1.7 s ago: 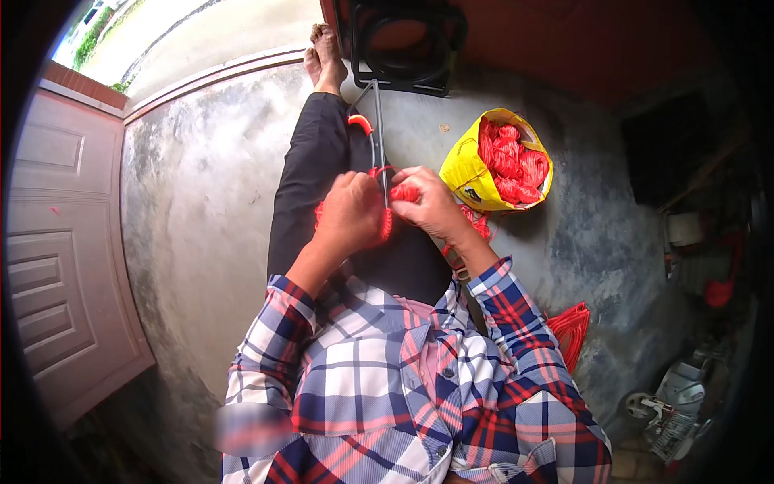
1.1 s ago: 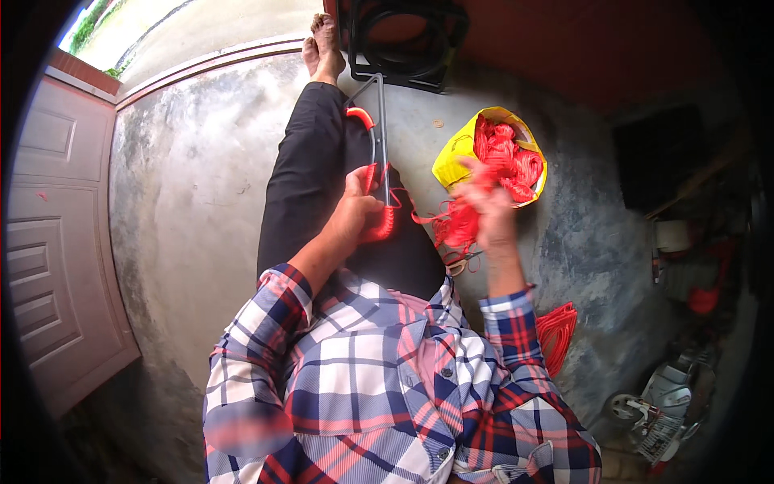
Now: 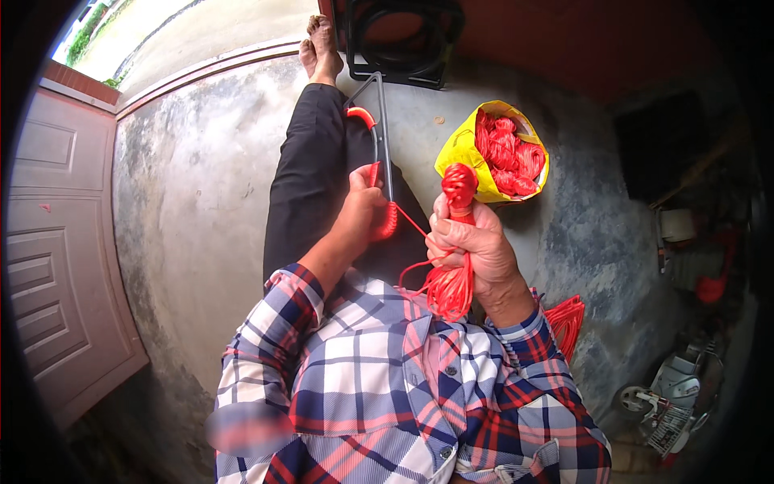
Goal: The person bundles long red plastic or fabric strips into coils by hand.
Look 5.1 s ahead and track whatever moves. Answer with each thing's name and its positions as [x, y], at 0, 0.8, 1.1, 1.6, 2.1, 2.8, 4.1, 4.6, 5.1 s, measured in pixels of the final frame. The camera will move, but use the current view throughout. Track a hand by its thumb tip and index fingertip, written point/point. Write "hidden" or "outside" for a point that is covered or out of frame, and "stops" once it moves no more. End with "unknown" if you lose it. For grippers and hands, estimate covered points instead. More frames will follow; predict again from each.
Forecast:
hank of red plastic strip: [455, 240] [381, 197] [469, 179] [619, 244] [380, 186] [460, 166] [371, 192] [681, 251] [678, 301]
left hand: [381, 200]/[382, 169] [353, 167]/[349, 173] [381, 157]/[379, 171] [380, 188]/[380, 188] [387, 191]/[387, 153] [377, 190]/[375, 168] [349, 159]/[350, 167] [374, 170]/[377, 186] [375, 185]/[379, 183]
right hand: [441, 225]/[445, 216] [386, 201]/[388, 176] [494, 172]/[480, 166] [640, 239]/[628, 232] [439, 201]/[413, 200] [463, 169]/[462, 159] [383, 198]/[393, 173] [712, 236]/[701, 234] [694, 299]/[687, 293]

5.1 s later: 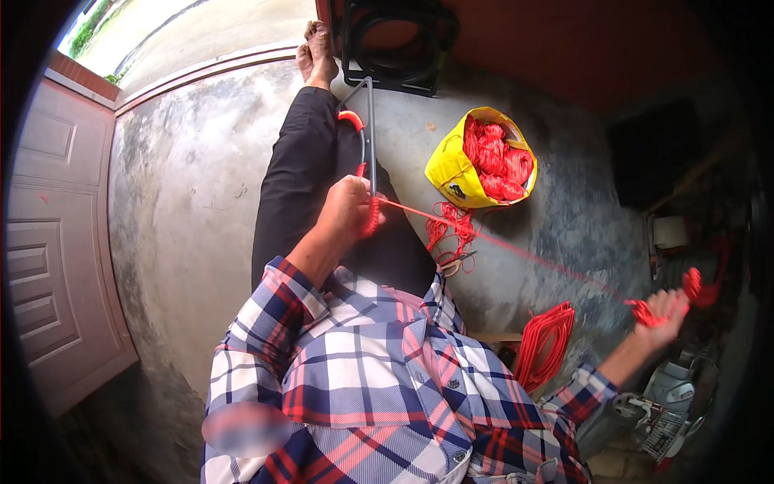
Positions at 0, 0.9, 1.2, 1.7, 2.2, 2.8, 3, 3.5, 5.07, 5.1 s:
hank of red plastic strip: [668, 302] [353, 190] [393, 184] [508, 214] [434, 238] [404, 214] [380, 203] [583, 193] [470, 195] [493, 198]
left hand: [367, 186]/[371, 184] [347, 196]/[353, 187] [355, 187]/[355, 166] [372, 216]/[374, 184] [373, 209]/[380, 184] [351, 188]/[352, 197] [354, 189]/[349, 194] [354, 184]/[355, 192] [360, 204]/[364, 185] [363, 208]/[369, 189]
right hand: [683, 300]/[677, 295] [380, 204]/[376, 185] [416, 187]/[414, 174] [507, 199]/[496, 182] [421, 256]/[418, 232] [408, 215]/[403, 206] [374, 213]/[374, 195] [617, 180]/[603, 191] [491, 202]/[485, 188] [527, 204]/[519, 187]

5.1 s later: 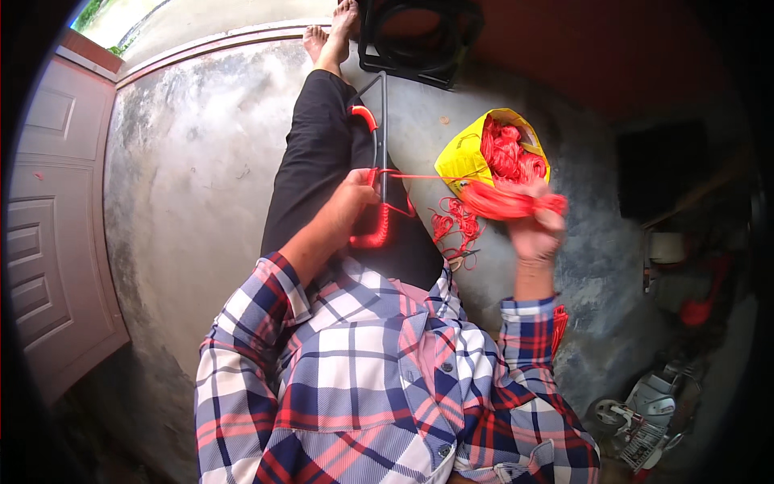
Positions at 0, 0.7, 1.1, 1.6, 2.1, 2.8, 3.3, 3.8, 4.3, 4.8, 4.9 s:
hank of red plastic strip: [508, 202] [444, 224] [513, 240] [384, 194] [630, 258] [399, 205] [393, 194] [544, 322] [594, 300] [358, 190] [370, 191]
metal frame partly wrapped in red: [380, 163] [388, 166] [382, 156] [374, 160] [381, 162] [383, 141] [382, 161] [378, 163] [383, 157] [376, 162] [378, 156]
left hand: [373, 199]/[380, 179] [384, 201]/[391, 178] [407, 195]/[404, 171] [348, 163]/[349, 166] [376, 180]/[376, 172] [396, 190]/[411, 167] [371, 204]/[374, 190] [376, 194]/[380, 178] [392, 194]/[400, 175] [342, 158]/[339, 164] [360, 162]/[366, 164]
right hand: [542, 212]/[535, 193] [425, 227]/[426, 218] [529, 263]/[499, 226] [391, 202]/[396, 172] [654, 249]/[639, 241] [420, 229]/[394, 215] [392, 207]/[393, 197] [599, 325]/[570, 284] [630, 299]/[618, 284] [386, 199]/[387, 180] [385, 202]/[388, 172]

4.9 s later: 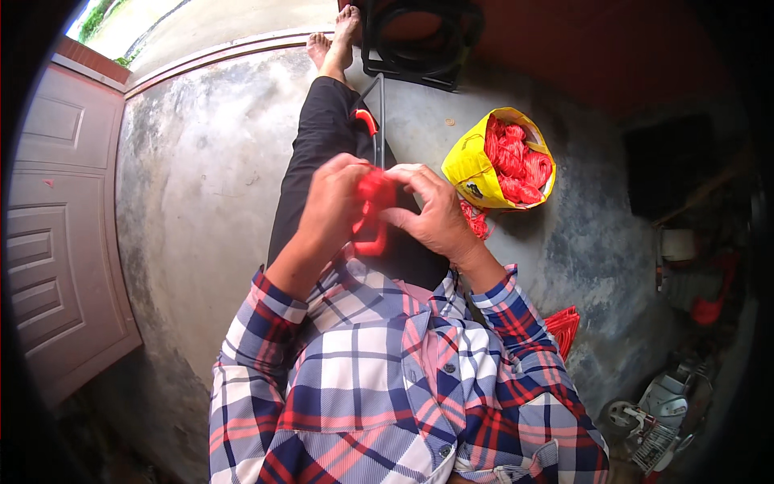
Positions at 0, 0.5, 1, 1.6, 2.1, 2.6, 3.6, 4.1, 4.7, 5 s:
hank of red plastic strip: [373, 196] [576, 265] [430, 237] [396, 200] [541, 310] [492, 253] [499, 217] [501, 205] [582, 215] [429, 243]
metal frame partly wrapped in red: [380, 161] [386, 169] [380, 168] [385, 167] [394, 168] [381, 163] [381, 163] [384, 169] stops
left hand: [362, 167]/[368, 169] [383, 190]/[380, 178] [435, 239]/[444, 205] [378, 206]/[378, 188] [390, 198]/[396, 184] [391, 183]/[384, 176] [376, 201]/[385, 195] [378, 185]/[382, 173] [371, 190]/[359, 168] [433, 240]/[440, 214]
right hand: [389, 206]/[389, 177] [609, 252]/[582, 252] [444, 216]/[410, 210] [395, 216]/[397, 203] [586, 345]/[556, 298] [491, 271]/[505, 230] [380, 202]/[376, 179] [555, 180]/[529, 173] [618, 211]/[598, 195] [457, 220]/[419, 224]

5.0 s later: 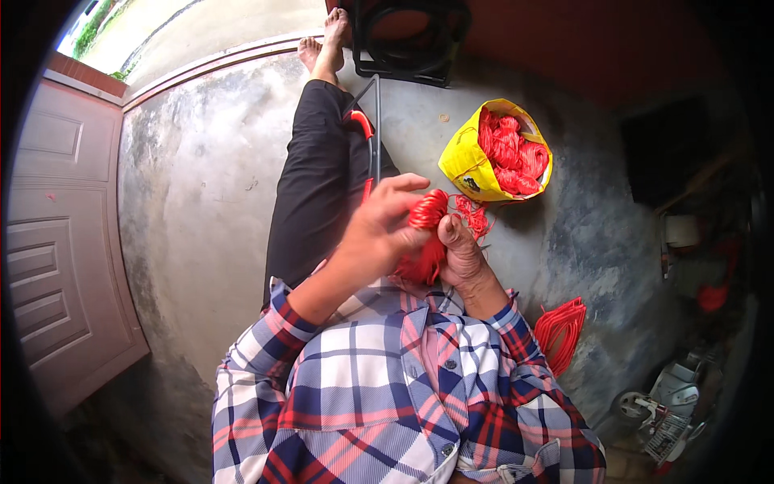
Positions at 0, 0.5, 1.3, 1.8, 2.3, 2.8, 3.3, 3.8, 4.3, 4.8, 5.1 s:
hank of red plastic strip: [423, 236] [311, 162] [433, 202] [497, 189] [430, 210] [448, 205] [391, 197] [557, 192] [590, 243] [376, 171] [332, 189]
metal frame partly wrapped in red: [375, 165] [375, 165] [382, 170] [380, 154] [388, 160] [384, 149] [380, 157] [382, 155] [379, 156] [380, 144] [380, 144]
left hand: [426, 232]/[432, 207] [285, 130]/[296, 109] [382, 205]/[389, 187] [379, 181]/[382, 166] [385, 194]/[388, 174] [404, 207]/[394, 160] [366, 179]/[362, 190] [382, 173]/[374, 178] [380, 177]/[377, 166] [367, 155]/[383, 136] [342, 204]/[353, 194]
right hand: [450, 212]/[413, 218] [468, 164]/[426, 160] [466, 216]/[447, 192] [528, 173]/[518, 156] [414, 197]/[415, 195] [454, 222]/[442, 193] [390, 202]/[385, 182] [593, 168]/[571, 172] [615, 228]/[601, 221] [455, 194]/[404, 206] [396, 194]/[390, 185]

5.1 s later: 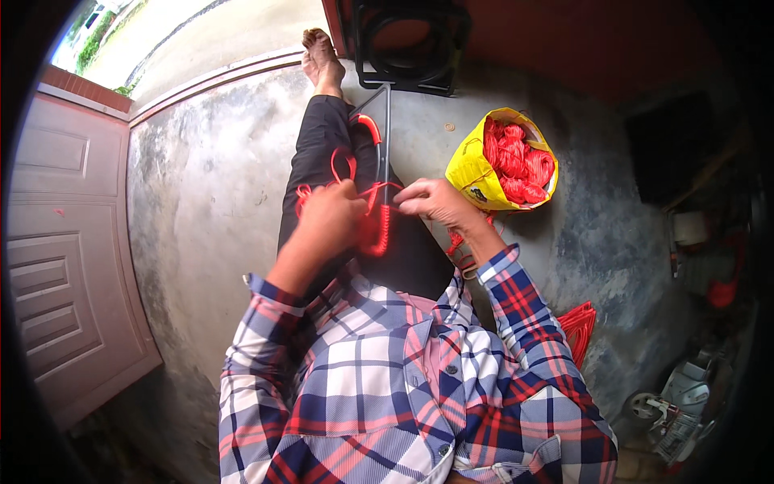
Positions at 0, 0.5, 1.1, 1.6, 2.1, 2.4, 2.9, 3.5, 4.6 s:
hank of red plastic strip: [339, 203] [463, 183] [584, 329] [559, 201] [421, 228] [568, 192] [531, 198] [349, 191] [420, 207]
left hand: [349, 218]/[360, 208] [378, 199]/[381, 184] [385, 197]/[385, 173] [383, 202]/[382, 176] [383, 201]/[387, 180] [386, 207]/[385, 165] [357, 168]/[359, 173] [331, 168]/[335, 175] [374, 175]/[367, 175]
right hand: [403, 207]/[396, 198] [485, 188]/[477, 178] [657, 342]/[617, 284] [574, 186]/[572, 134] [399, 232]/[405, 218] [577, 156]/[561, 152] [536, 192]/[535, 172] [384, 203]/[395, 174] [395, 196]/[399, 192]

